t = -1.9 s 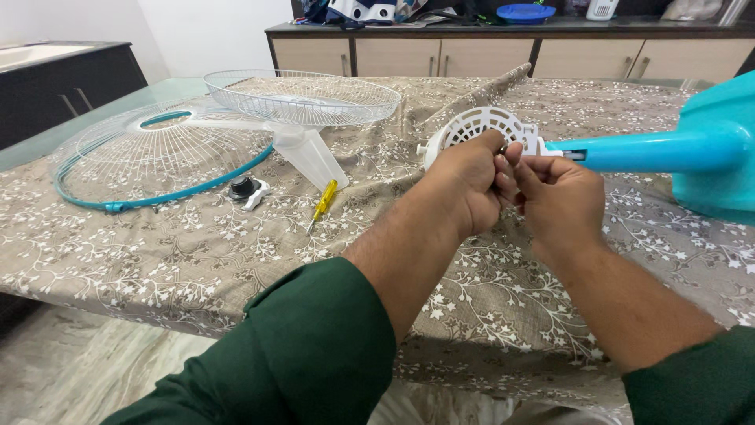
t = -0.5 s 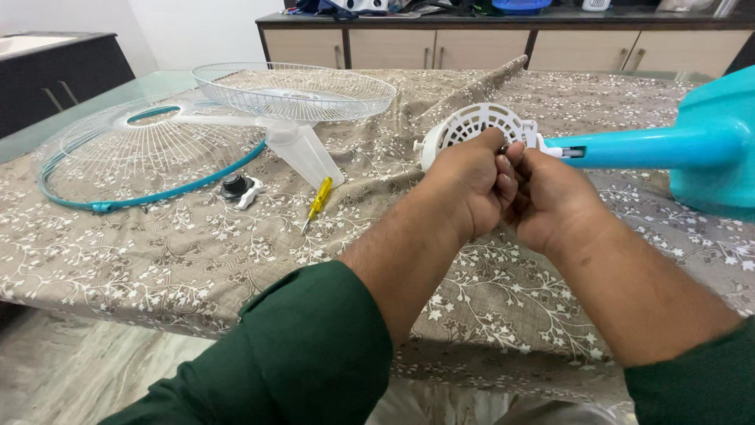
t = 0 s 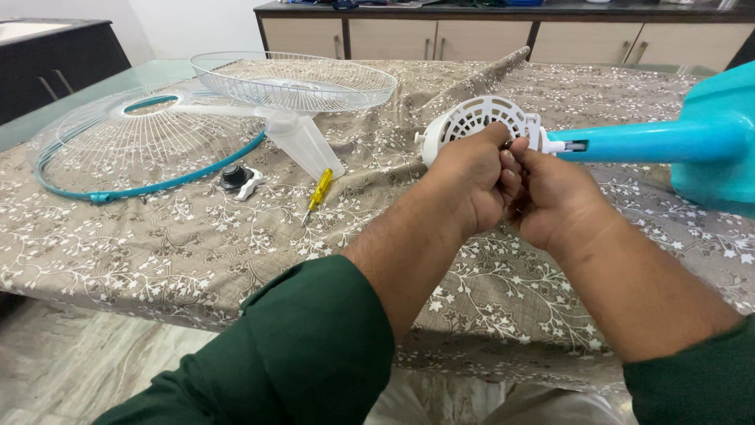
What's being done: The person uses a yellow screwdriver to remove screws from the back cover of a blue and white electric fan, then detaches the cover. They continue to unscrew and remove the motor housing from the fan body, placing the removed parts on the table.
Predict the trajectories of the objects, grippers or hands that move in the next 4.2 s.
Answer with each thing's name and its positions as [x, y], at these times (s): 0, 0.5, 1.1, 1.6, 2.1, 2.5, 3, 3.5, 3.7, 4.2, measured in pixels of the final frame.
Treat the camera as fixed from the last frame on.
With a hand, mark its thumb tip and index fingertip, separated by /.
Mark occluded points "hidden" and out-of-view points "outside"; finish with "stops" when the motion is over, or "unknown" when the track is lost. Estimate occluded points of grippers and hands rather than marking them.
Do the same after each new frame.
blue and white fan body: [613, 144] [615, 144] [613, 146] [615, 147] [611, 148] [613, 149] [613, 148] [597, 149] [592, 147] [574, 144]
left hand: [507, 132]/[515, 142] [508, 134]/[517, 144] [507, 132]/[515, 141] [506, 133]/[514, 144] [507, 133]/[514, 145] [505, 133]/[517, 145] [504, 132]/[513, 144] [499, 119]/[511, 129] [508, 114]/[523, 124] [511, 113]/[523, 124]
right hand: [519, 142]/[516, 155] [520, 141]/[516, 155] [519, 139]/[517, 148] [512, 152]/[510, 171] [518, 143]/[516, 155] [518, 141]/[517, 162] [508, 153]/[507, 178] [379, 277]/[371, 246] [323, 246]/[309, 213] [315, 237]/[317, 223]

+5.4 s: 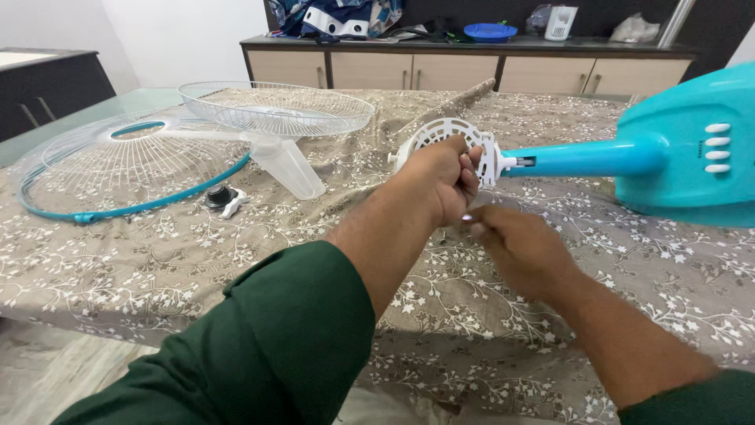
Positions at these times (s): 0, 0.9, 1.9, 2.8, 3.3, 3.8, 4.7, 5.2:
blue and white fan body: [578, 159] [566, 160] [562, 160] [566, 159] [563, 155] [568, 154] [583, 154] [601, 151]
yellow screwdriver: [474, 220] [505, 159] [521, 210] [500, 174] [496, 164] [514, 134] [485, 114] [485, 107]
left hand: [463, 140]/[470, 148] [468, 148]/[473, 153] [467, 147]/[475, 153] [467, 140]/[475, 147] [469, 137]/[478, 137] [466, 133]/[479, 133] [476, 126]/[483, 122] [468, 125]/[485, 133]
right hand: [473, 228]/[464, 220] [471, 162]/[480, 157] [502, 181]/[508, 174] [463, 164]/[476, 161] [464, 150]/[478, 161] [481, 131]/[487, 132] [462, 135]/[461, 126] [460, 125]/[459, 121]

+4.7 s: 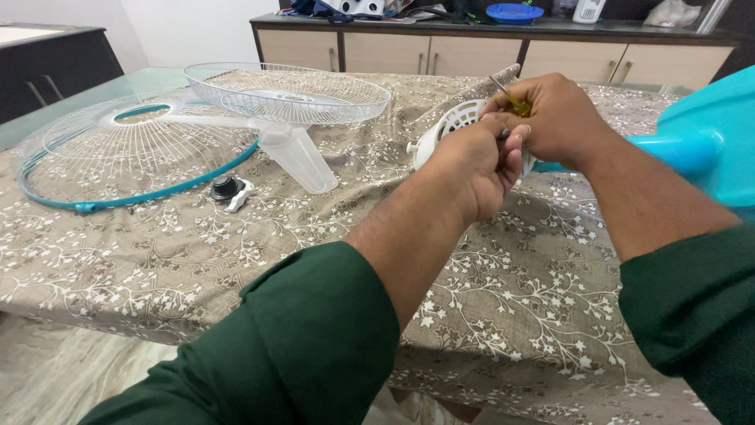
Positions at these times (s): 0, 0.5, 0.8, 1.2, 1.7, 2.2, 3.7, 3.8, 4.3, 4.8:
blue and white fan body: [631, 151] [652, 149] [626, 151] [649, 156] [603, 157] [606, 154] [609, 156] [610, 157] [606, 162] [603, 169]
yellow screwdriver: [517, 103] [516, 96] [548, 98] [598, 141] hidden hidden [493, 211] [492, 213] [495, 224] [492, 231]
left hand: [507, 117]/[515, 112] [497, 115]/[516, 124] [503, 122]/[520, 130] [502, 125]/[521, 131] [503, 128]/[519, 134] [500, 138]/[520, 142] [476, 125]/[479, 122] [481, 120]/[481, 119] [442, 134]/[437, 132] [431, 234]/[425, 222]
right hand: [490, 126]/[489, 117] [489, 115]/[487, 110] [507, 116]/[509, 101] [561, 125]/[572, 144] [509, 131]/[461, 153] [505, 137]/[490, 151] [499, 160]/[466, 164] [498, 160]/[467, 166] [492, 170]/[474, 176] [491, 182]/[483, 195]

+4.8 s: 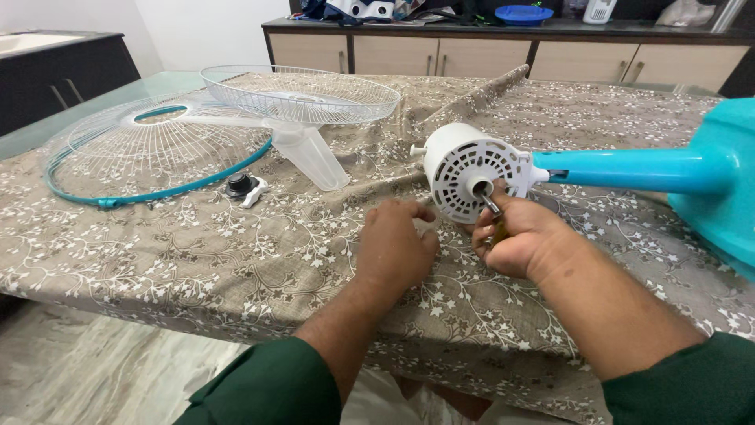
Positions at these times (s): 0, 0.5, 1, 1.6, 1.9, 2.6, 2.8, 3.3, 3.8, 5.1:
blue and white fan body: [609, 169] [613, 167] [610, 160] [571, 142] [552, 131] [549, 136] [551, 138] [558, 135] stops
yellow screwdriver: [498, 229] [523, 215] [549, 200] [542, 173] [531, 167] [515, 215] stops
left hand: [438, 231]/[432, 220] [499, 178]/[508, 196] [501, 183]/[504, 191] [461, 160]/[463, 170] [458, 163]/[457, 176] [452, 169]/[460, 180] [446, 167]/[460, 179] [447, 166]/[458, 178] [448, 165]/[456, 183] [447, 145]/[462, 155]
right hand: [498, 182]/[490, 194] [488, 182]/[494, 198] [550, 155]/[530, 181] [543, 139]/[537, 159] [532, 139]/[528, 159] [494, 212]/[504, 209] [476, 214]/[483, 209] [453, 238]/[450, 227] [453, 245]/[444, 238] [524, 146]/[514, 143]

